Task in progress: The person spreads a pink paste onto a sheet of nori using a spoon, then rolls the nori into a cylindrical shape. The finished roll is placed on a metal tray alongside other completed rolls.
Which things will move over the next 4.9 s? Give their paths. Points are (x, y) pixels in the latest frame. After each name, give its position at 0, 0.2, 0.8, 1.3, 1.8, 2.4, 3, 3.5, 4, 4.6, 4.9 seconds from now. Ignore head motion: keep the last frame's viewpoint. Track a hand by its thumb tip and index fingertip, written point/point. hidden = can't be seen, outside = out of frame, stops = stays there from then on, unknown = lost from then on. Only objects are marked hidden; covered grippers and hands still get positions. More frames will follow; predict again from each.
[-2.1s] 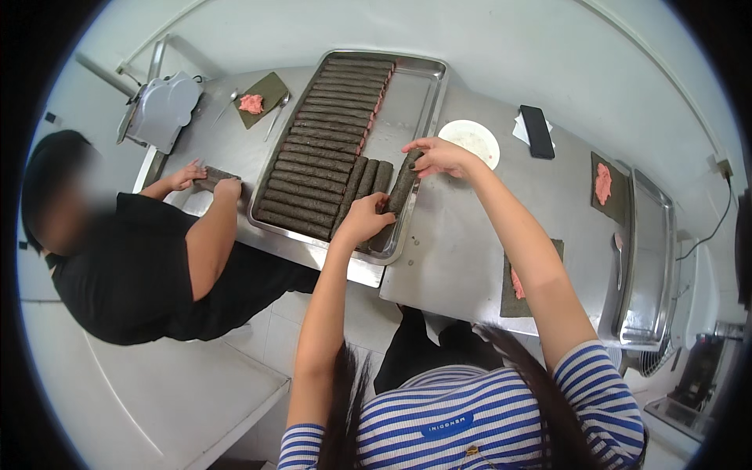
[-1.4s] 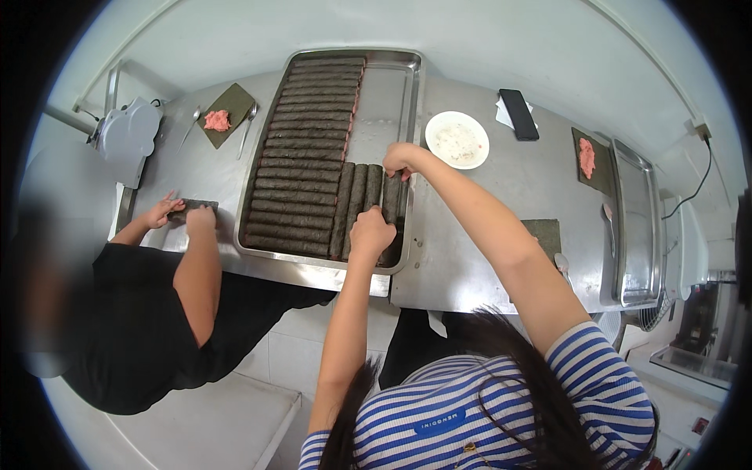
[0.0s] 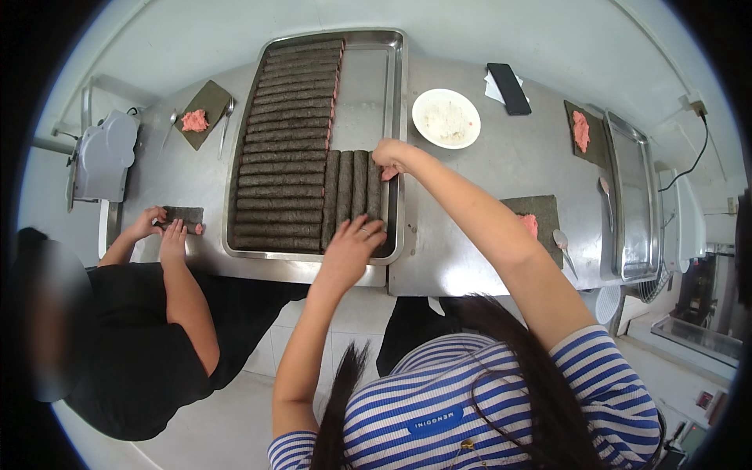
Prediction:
metal spoon: (564, 249) (564, 249) (564, 249) (564, 249) (564, 249) (564, 249) (561, 249) (559, 238) (560, 227) (536, 246) (532, 233)
left hand: (366, 247)/(378, 234) (337, 242)/(353, 222) (372, 248)/(377, 242) (368, 252)/(379, 243) (336, 261)/(356, 247) (425, 254)/(440, 242) (484, 260)/(477, 244) (489, 251)/(489, 226) (496, 253)/(495, 231) stops
right hand: (370, 172)/(373, 171) (378, 180)/(377, 178) (367, 167)/(372, 169) (358, 162)/(369, 165) (350, 181)/(358, 184) (507, 240)/(501, 229) (566, 255)/(568, 252) (560, 250)/(554, 241) (557, 242)/(553, 247) (548, 254)/(547, 250) (542, 244)/(542, 240)

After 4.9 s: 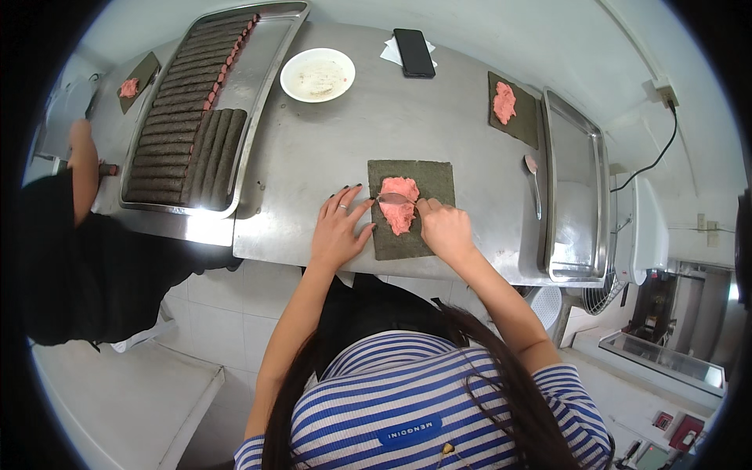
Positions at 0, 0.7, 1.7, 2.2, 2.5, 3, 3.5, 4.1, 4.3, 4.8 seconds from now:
metal spoon: (408, 201) (399, 172) (415, 181) (406, 173) (410, 153) (402, 187) (399, 169) (407, 208) (403, 217) (414, 230)
right hand: (428, 218)/(428, 214) (415, 183)/(415, 181) (434, 191)/(425, 178) (426, 178)/(419, 172) (430, 159)/(420, 155) (416, 195)/(419, 189) (415, 176)/(415, 173) (424, 219)/(424, 214) (419, 233)/(420, 225) (434, 242)/(432, 234)

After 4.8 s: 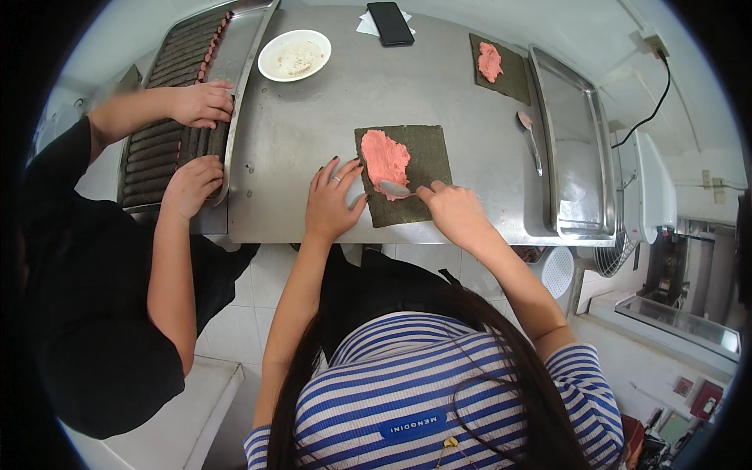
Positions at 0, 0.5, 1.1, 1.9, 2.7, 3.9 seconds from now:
metal spoon: (410, 193) (405, 208) (424, 191) (421, 195) (405, 196) (400, 135)
right hand: (433, 204)/(431, 196) (423, 221)/(424, 216) (444, 202)/(437, 194) (445, 205)/(435, 196) (431, 202)/(418, 191) (420, 141)/(411, 136)

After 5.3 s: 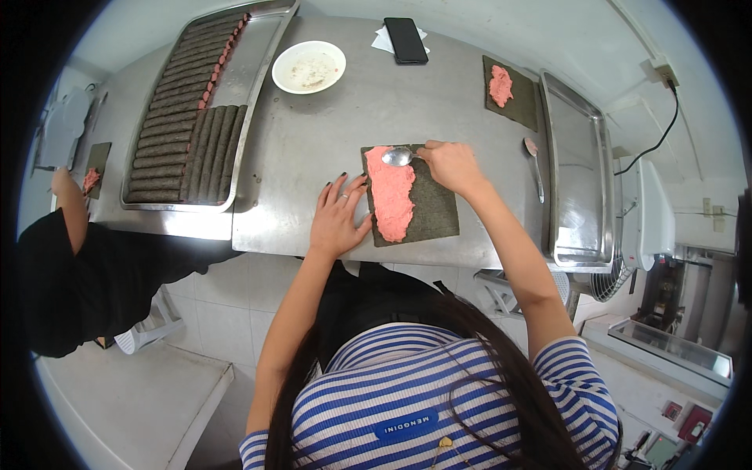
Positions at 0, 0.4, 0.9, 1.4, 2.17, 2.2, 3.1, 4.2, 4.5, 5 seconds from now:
metal spoon: (414, 155) (424, 152) (418, 155) (403, 208) (400, 150) (400, 148) (401, 144) (409, 204) (407, 218) (408, 235)
right hand: (431, 159)/(423, 157) (441, 156)/(434, 154) (438, 160)/(427, 155) (424, 212)/(416, 206) (416, 160)/(411, 155) (417, 158)/(412, 153) (412, 150)/(415, 149) (422, 212)/(423, 209) (423, 227)/(424, 222) (424, 247)/(427, 246)

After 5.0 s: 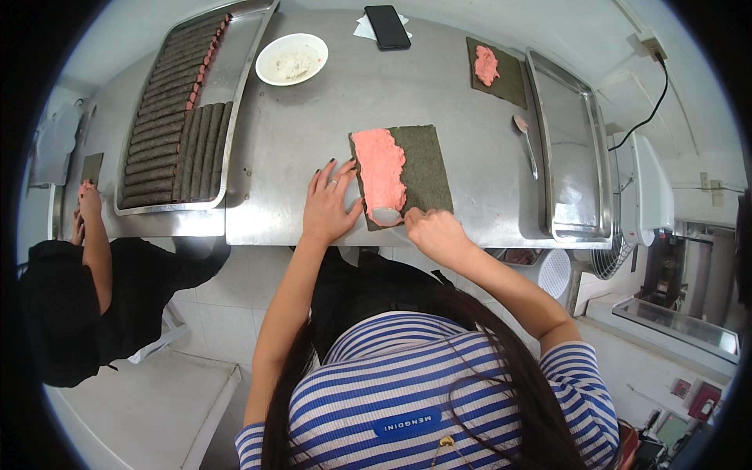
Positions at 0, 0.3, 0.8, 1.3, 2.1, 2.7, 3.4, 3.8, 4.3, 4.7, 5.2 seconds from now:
metal spoon: (402, 217) (403, 219) (428, 209) (421, 211) (417, 195) (417, 196) (394, 141) (396, 129) (395, 140) (386, 137) (411, 138)
right hand: (419, 229)/(422, 227) (421, 229)/(424, 227) (447, 216)/(442, 203) (435, 220)/(434, 215) (440, 202)/(427, 194) (439, 200)/(426, 193) (411, 145)/(404, 141) (415, 137)/(407, 134) (413, 147)/(412, 146) (407, 148)/(399, 144) (431, 147)/(427, 142)

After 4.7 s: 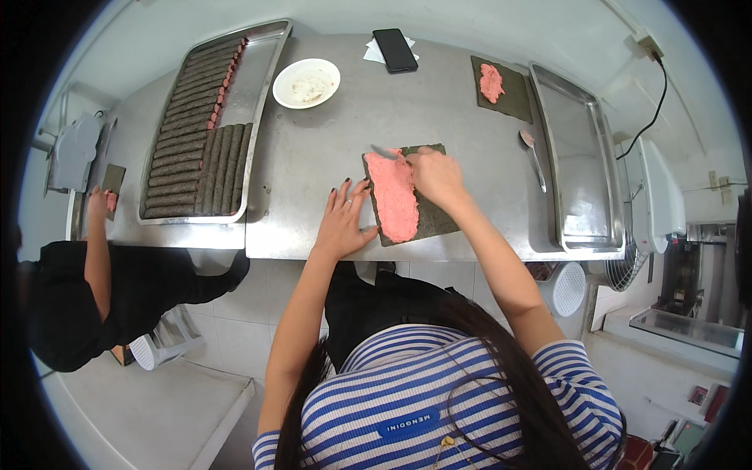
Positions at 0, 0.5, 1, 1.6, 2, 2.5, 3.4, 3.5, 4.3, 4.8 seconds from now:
metal spoon: (398, 157) (423, 157) (410, 216) (398, 167) (404, 156) (411, 232) (406, 241) (406, 246) (414, 192) (406, 245)
right hand: (419, 167)/(411, 163) (442, 165)/(438, 161) (425, 222)/(422, 216) (412, 174)/(413, 169) (417, 164)/(421, 162) (433, 237)/(429, 233) (424, 254)/(423, 248) (425, 255)/(422, 250) (429, 207)/(429, 203) (419, 263)/(421, 259)

